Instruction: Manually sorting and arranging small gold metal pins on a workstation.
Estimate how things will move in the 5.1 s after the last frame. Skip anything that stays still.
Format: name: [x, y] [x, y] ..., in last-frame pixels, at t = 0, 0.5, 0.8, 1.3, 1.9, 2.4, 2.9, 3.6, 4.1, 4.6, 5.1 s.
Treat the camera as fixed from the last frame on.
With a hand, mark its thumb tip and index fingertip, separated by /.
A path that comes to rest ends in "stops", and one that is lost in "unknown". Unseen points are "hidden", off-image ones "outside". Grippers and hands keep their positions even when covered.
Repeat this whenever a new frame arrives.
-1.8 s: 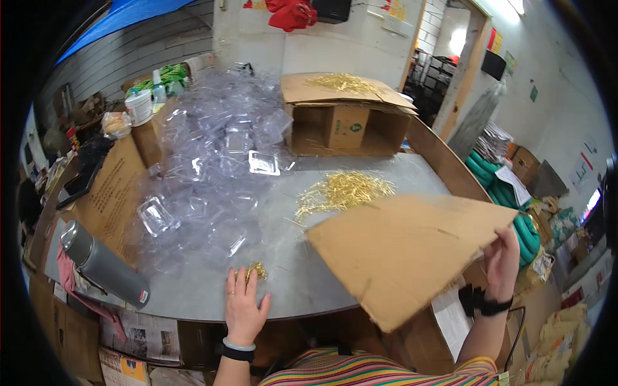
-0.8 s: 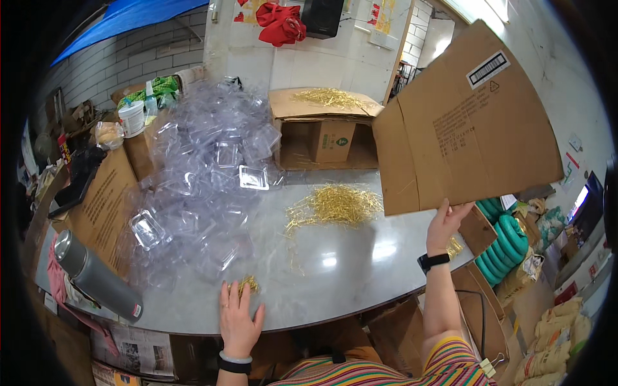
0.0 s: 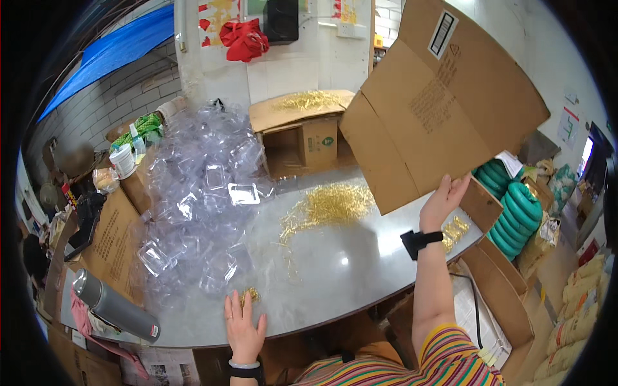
flattened brown cardboard sheet: [439, 106] [538, 183] [557, 258] [506, 269] hidden hidden hidden hidden hidden hidden hidden
small bunch of loose gold pins: [289, 261] [289, 261] [289, 261] [289, 261] [289, 261] [289, 261] [284, 253] [306, 283] [310, 282] [311, 274] [312, 280]
left hand: [263, 318]/[247, 297] [251, 316]/[240, 293] [249, 311]/[241, 294] [245, 311]/[236, 295] [248, 322]/[238, 300] [273, 323]/[260, 303] [275, 323]/[265, 302] [300, 328]/[297, 312] [305, 316]/[294, 294] [315, 316]/[298, 291] [320, 307]/[301, 282]
right hand: [447, 176]/[468, 168] [552, 233]/[559, 234] [548, 279]/[553, 287] [513, 262]/[520, 265] [417, 224]/[412, 213] [326, 226]/[323, 211] [298, 238]/[293, 224] [322, 298]/[312, 271] [321, 291]/[309, 271] [321, 271]/[312, 259] [315, 269]/[305, 265]

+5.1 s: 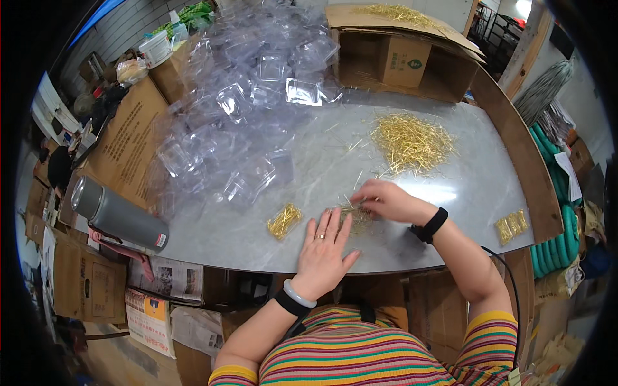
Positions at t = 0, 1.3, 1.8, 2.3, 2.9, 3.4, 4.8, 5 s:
small bunch of loose gold pins: [359, 218] [362, 229] [361, 235] [361, 238] [361, 238] [365, 243] [353, 246] [364, 245]
left hand: [356, 253]/[346, 217] [356, 253]/[348, 219] [355, 255]/[350, 222] [355, 255]/[349, 224] [355, 256]/[350, 226] [353, 258]/[354, 227] [348, 255]/[350, 222] [350, 259]/[357, 231]
right hand: [366, 205]/[356, 197] [382, 204]/[379, 201] [365, 221]/[363, 212] [369, 190]/[368, 183] [392, 180]/[394, 174] [375, 212]/[378, 206] [359, 263]/[353, 242] [370, 254]/[373, 227]

